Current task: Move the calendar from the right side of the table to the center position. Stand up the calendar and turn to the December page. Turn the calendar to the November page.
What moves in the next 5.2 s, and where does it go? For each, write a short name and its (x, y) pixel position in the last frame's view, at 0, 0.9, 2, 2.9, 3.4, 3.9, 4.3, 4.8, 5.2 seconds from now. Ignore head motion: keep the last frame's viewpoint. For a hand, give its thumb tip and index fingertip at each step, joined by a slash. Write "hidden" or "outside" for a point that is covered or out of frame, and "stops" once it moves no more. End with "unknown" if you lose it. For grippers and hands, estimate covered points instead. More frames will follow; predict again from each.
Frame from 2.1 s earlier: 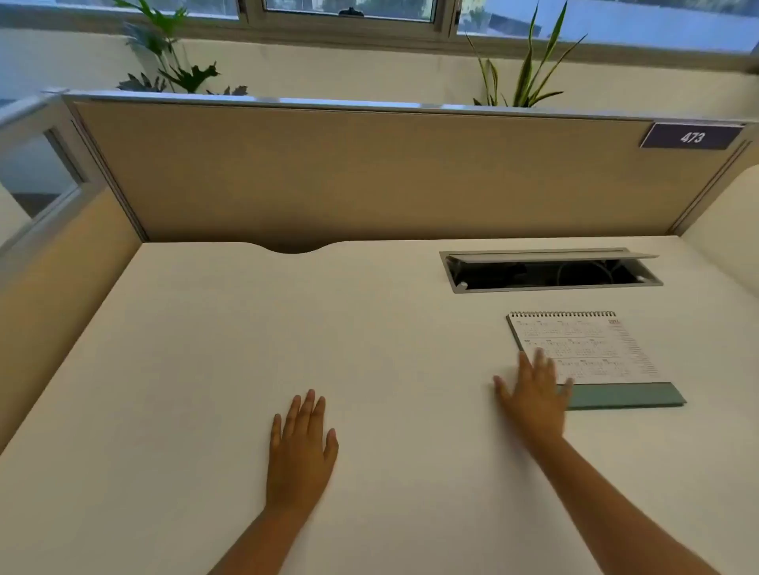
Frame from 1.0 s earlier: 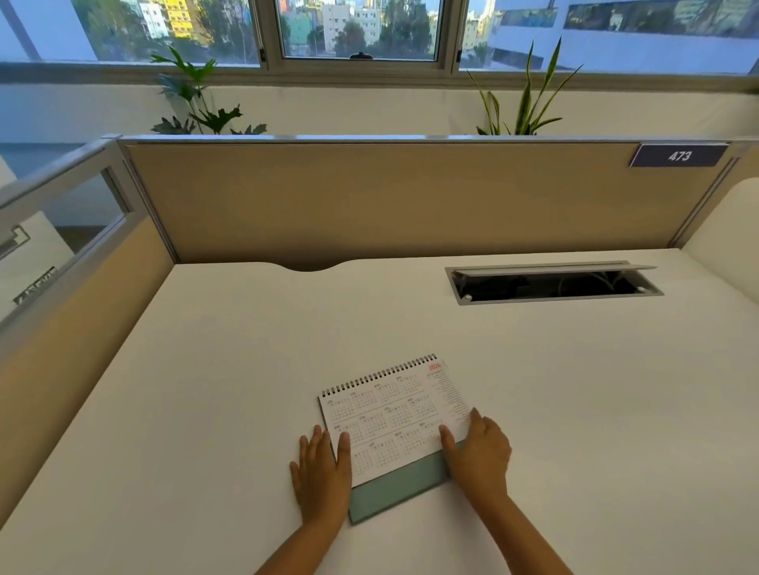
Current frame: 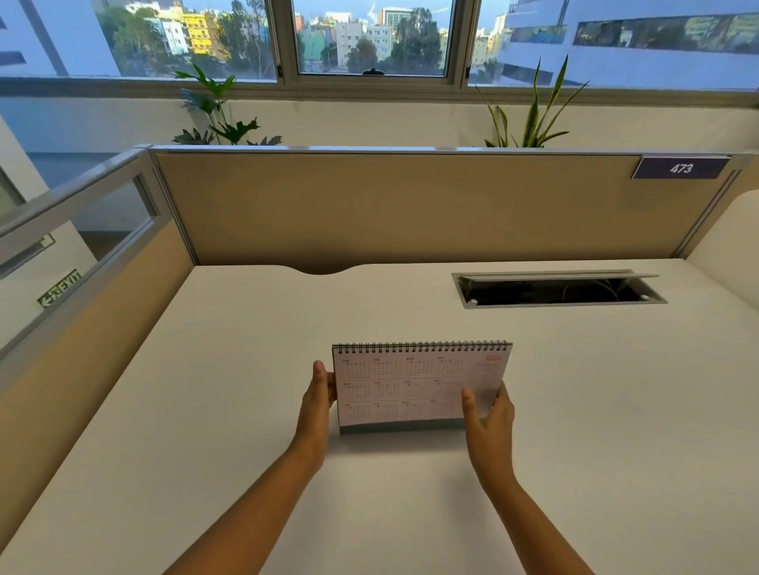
spiral-bound desk calendar: (417, 387) (424, 399) (420, 391) (420, 390) (424, 398) (425, 404) (417, 395) stops
left hand: (317, 365)/(354, 376) (325, 412)/(361, 415) (330, 415)/(352, 412) (330, 416)/(348, 407) (334, 411)/(364, 414) (330, 414)/(359, 415) (335, 418)/(355, 408) (331, 421)/(348, 407) (335, 417)/(351, 407)
right hand: (462, 390)/(488, 374) (523, 414)/(480, 401) (523, 379)/(525, 371) (490, 414)/(487, 426) (503, 426)/(504, 450) (503, 429)/(483, 429) (564, 327)/(502, 311) (513, 387)/(528, 366) (491, 410)/(494, 391)

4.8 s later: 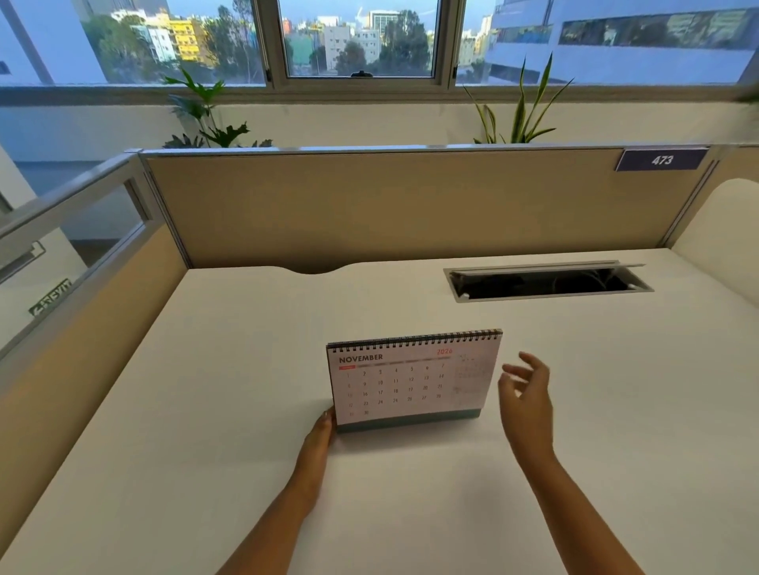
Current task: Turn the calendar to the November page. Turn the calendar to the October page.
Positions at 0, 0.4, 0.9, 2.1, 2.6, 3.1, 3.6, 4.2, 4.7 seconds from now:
left hand: (328, 414)/(344, 400) (332, 410)/(347, 400) (337, 408)/(353, 404) (329, 410)/(355, 410) (331, 406)/(355, 412) (330, 410)/(345, 402) (328, 411)/(340, 402) (327, 411)/(344, 403) (327, 408)/(349, 401)
right hand: (504, 374)/(518, 352) (483, 396)/(485, 379) (492, 419)/(491, 432) (502, 433)/(499, 421) (535, 402)/(474, 394) (532, 298)/(470, 285) (518, 383)/(498, 381) (528, 404)/(477, 409) (516, 356)/(467, 344)

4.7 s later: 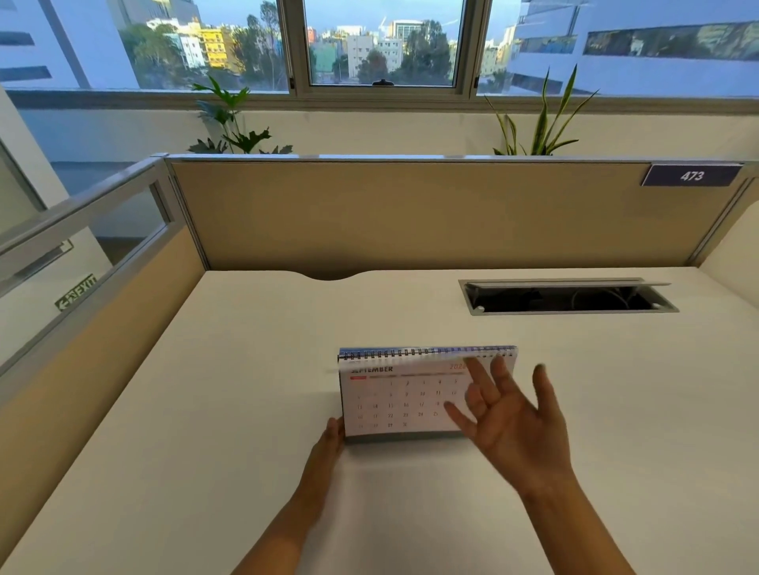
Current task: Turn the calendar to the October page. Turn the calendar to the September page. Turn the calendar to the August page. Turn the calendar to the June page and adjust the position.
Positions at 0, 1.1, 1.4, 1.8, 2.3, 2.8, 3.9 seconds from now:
right hand: (532, 377)/(481, 361) (512, 416)/(499, 405) (547, 439)/(494, 438) (542, 351)/(490, 341) (528, 387)/(512, 392) (519, 407)/(502, 399) (552, 348)/(492, 331)

